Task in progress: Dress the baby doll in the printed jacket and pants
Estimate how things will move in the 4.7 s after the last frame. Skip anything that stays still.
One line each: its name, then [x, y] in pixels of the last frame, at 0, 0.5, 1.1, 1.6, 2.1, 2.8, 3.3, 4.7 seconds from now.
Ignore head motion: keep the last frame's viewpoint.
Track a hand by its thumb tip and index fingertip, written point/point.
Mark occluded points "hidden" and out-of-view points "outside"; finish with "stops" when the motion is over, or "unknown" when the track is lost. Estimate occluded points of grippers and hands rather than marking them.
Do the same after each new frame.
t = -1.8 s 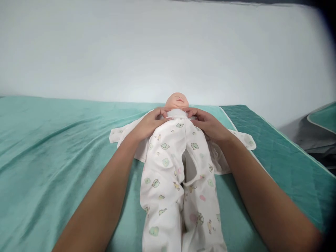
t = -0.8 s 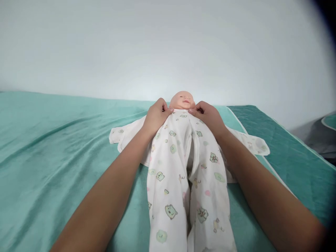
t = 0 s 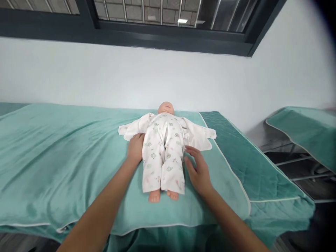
white printed baby pants: [164, 150] [163, 150] [165, 154] [165, 154] [164, 154] [163, 152] [163, 152] [162, 160]
left hand: [146, 140]/[149, 134] [145, 140]/[147, 137] [145, 141]/[148, 138] [145, 139]/[147, 139] [148, 142]/[150, 138] [155, 149]/[157, 144] [153, 147]/[154, 144] [129, 145]/[126, 140]
right hand: [186, 159]/[185, 150] [162, 186]/[157, 182] [180, 193]/[174, 182] [183, 197]/[179, 195] [183, 153]/[178, 148] [176, 148]/[173, 148] [176, 150]/[172, 148] [196, 134]/[197, 137]

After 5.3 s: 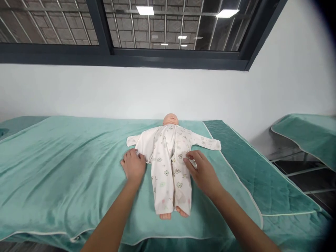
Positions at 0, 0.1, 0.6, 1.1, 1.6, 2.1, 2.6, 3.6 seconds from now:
white printed baby jacket: [181, 145] [181, 145] [178, 144] [176, 142] [174, 147] stops
left hand: [139, 154]/[137, 151] [139, 154]/[137, 151] [139, 152]/[135, 150] [153, 136]/[152, 136] [160, 130]/[161, 133] [171, 120]/[172, 122] [170, 121]/[170, 123] [169, 124]/[173, 123]
right hand: [186, 159]/[185, 159] [184, 162]/[185, 167] [183, 134]/[185, 141] [171, 127]/[177, 132] [177, 127]/[180, 130] [174, 122]/[173, 125] stops

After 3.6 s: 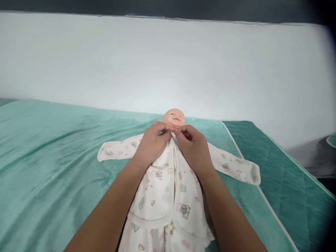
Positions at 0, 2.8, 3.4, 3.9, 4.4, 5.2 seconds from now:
right hand: [178, 132]/[176, 135] [185, 141]/[178, 151] [180, 136]/[176, 136] [178, 157]/[183, 154] [181, 152]/[182, 156] [183, 151]/[180, 149]

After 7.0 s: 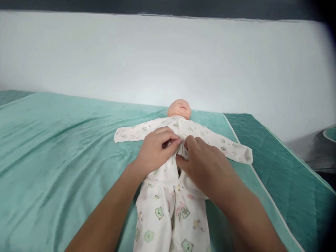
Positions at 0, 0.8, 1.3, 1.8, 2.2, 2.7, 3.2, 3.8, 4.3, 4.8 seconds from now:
left hand: [179, 141]/[180, 146] [188, 149]/[185, 152] [187, 147]/[183, 149] [189, 153]/[185, 151] [189, 153]/[184, 153] [181, 152]/[184, 154] [181, 151]/[182, 151] [184, 157]/[179, 152] [185, 154]/[180, 156] [183, 149]/[182, 153]
right hand: [183, 154]/[189, 155] [189, 146]/[190, 153] [188, 141]/[191, 156] [192, 136]/[190, 148] [189, 136]/[188, 147] [188, 136]/[188, 147] [185, 145]/[190, 157] [184, 155]/[185, 158] [184, 154]/[185, 158] [182, 158]/[186, 158]

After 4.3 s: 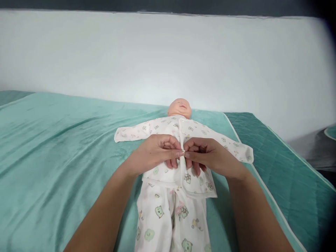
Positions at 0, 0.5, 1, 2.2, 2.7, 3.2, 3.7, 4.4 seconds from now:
white printed baby pants: [172, 220] [172, 220] [172, 220] [172, 220] [172, 220] [172, 220] [168, 214] [169, 224]
white printed baby jacket: [180, 151] [181, 151] [180, 151] [175, 145] [175, 145] [176, 141] [177, 143] [180, 143]
left hand: [186, 153]/[181, 155] [184, 149]/[183, 153] [186, 152]/[185, 154] [121, 143]/[122, 130] [109, 143]/[110, 129] [116, 142]/[120, 134] stops
right hand: [185, 153]/[186, 157] [183, 157]/[186, 157] [183, 159]/[186, 155] [225, 151]/[230, 141] [245, 155]/[245, 146] [208, 221]/[204, 198] outside outside

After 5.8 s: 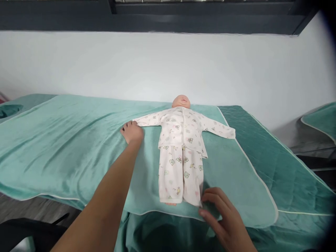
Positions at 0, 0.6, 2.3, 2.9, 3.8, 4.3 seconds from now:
white printed baby pants: [181, 174] [184, 161] stops
white printed baby jacket: [182, 128] [181, 129] [183, 120] stops
left hand: [135, 127]/[137, 123] [137, 124]/[137, 120] [164, 127]/[167, 122] [166, 138]/[168, 130] [164, 144]/[171, 131] [164, 141]/[166, 137]
right hand: [201, 208]/[201, 203] [201, 124]/[196, 123] [201, 118]/[200, 114] [198, 140]/[201, 132] [204, 142]/[203, 137] [202, 145]/[203, 144]

